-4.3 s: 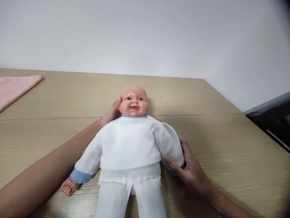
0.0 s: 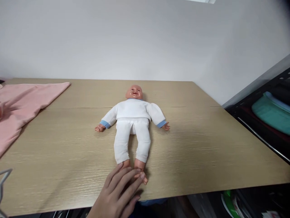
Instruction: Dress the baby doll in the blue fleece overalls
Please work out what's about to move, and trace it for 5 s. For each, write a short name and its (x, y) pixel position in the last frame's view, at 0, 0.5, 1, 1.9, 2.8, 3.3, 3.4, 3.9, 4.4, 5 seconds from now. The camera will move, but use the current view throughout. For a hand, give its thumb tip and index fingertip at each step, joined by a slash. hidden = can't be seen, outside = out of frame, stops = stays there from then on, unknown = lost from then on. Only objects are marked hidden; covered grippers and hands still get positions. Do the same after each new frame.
blue fleece overalls: hidden hidden outside outside outside outside outside outside (149, 208) outside

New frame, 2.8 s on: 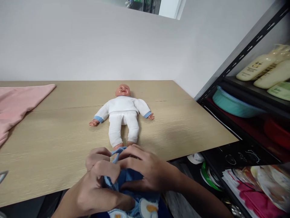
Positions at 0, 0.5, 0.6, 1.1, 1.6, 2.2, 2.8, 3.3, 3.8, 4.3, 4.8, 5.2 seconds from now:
blue fleece overalls: (131, 191) (129, 174) (132, 175) (124, 186) (139, 164) (133, 170) (128, 171) (124, 162) (126, 165) (125, 159) (127, 142) (127, 135)
left hand: (127, 190)/(116, 189) (105, 175)/(106, 177) (104, 170)/(103, 174) (134, 152)/(134, 152) (127, 163)/(130, 154) (118, 185)/(133, 154) unknown
right hand: (119, 193)/(113, 173) (151, 142)/(141, 145) (158, 144)/(149, 150) (156, 208)/(141, 170) (133, 144)/(127, 142) (130, 152)/(122, 149) (130, 155)/(121, 154) (122, 167)/(115, 146) (128, 156)/(123, 153) (127, 159)/(125, 151) (125, 141)/(120, 134) (126, 142)/(116, 130)

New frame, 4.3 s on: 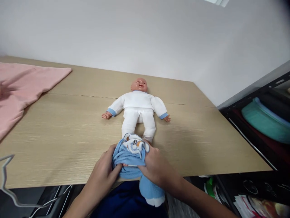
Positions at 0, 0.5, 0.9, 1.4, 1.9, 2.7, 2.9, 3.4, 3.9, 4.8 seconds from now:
blue fleece overalls: (135, 163) (142, 147) (141, 138) (144, 140) (154, 145) (154, 140) (154, 138) (157, 146) (157, 148) (161, 156)
left hand: (122, 159)/(123, 148) (122, 147)/(130, 137) (127, 138)/(131, 131) (133, 134)/(134, 113) (155, 142)/(154, 136) (156, 136)/(157, 136) (161, 138)/(160, 137) (159, 142)/(157, 140) (155, 150)/(155, 145) (154, 151)/(156, 141)
right hand: (137, 164)/(135, 154) (139, 145)/(135, 136) (141, 148)/(131, 131) (151, 137)/(151, 134) (165, 147)/(160, 143) (168, 141)/(157, 139) (163, 154)/(154, 132) (165, 143)/(159, 135) (163, 149)/(162, 146) (169, 154)/(163, 151)

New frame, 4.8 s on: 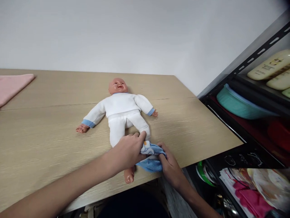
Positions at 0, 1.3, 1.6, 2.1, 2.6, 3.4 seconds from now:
blue fleece overalls: (150, 156) (135, 142) (136, 142) (135, 141) (128, 130) (127, 122)
left hand: (143, 153)/(144, 142) (143, 146)/(142, 138) (144, 142)/(143, 130) (122, 152)/(119, 148) (111, 115)/(110, 116) (113, 105)/(109, 109)
right hand: (157, 153)/(152, 151) (151, 145)/(150, 135) (153, 137)/(151, 132) (143, 131)/(143, 128) (134, 110)/(137, 113) (133, 103)/(134, 106)

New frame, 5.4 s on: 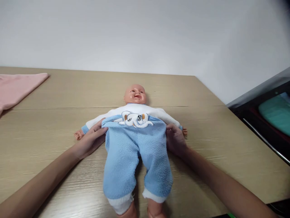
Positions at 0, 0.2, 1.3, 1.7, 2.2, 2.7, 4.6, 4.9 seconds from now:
baby doll: (136, 128) (135, 129) (135, 129) (135, 129) (137, 130) (136, 136) (137, 128) (140, 125)
blue fleece overalls: (137, 150) (136, 149) (135, 152) (125, 153) (112, 156) (123, 156) (139, 151) (144, 149)
left hand: (109, 127)/(114, 121) (107, 126)/(115, 121) (106, 112)/(106, 113) (101, 119)/(105, 117) (100, 124)/(104, 120) (102, 130)/(105, 127) unknown
right hand: (162, 127)/(163, 130) (165, 125)/(161, 125) (163, 124)/(164, 120) (120, 107)/(118, 108) (103, 114)/(98, 115) (118, 112)/(110, 110) (118, 108)/(123, 109) (129, 106)/(133, 106)

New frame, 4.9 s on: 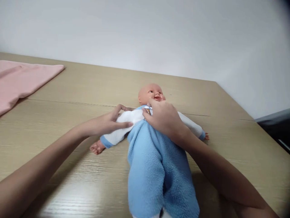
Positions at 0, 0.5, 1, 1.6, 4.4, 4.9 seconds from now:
baby doll: (156, 133) (154, 132) (155, 134) (161, 134) stops
blue fleece overalls: (160, 163) (159, 160) (152, 163) (152, 160) (156, 159) (158, 159)
left hand: (133, 122)/(132, 113) (129, 117)/(127, 112) (177, 127)/(176, 122) (187, 131)/(184, 129) (174, 108)/(174, 104) (168, 107)/(170, 106)
right hand: (146, 109)/(150, 110) (157, 114)/(162, 121) (180, 135)/(179, 128) (195, 126)/(203, 118) unknown

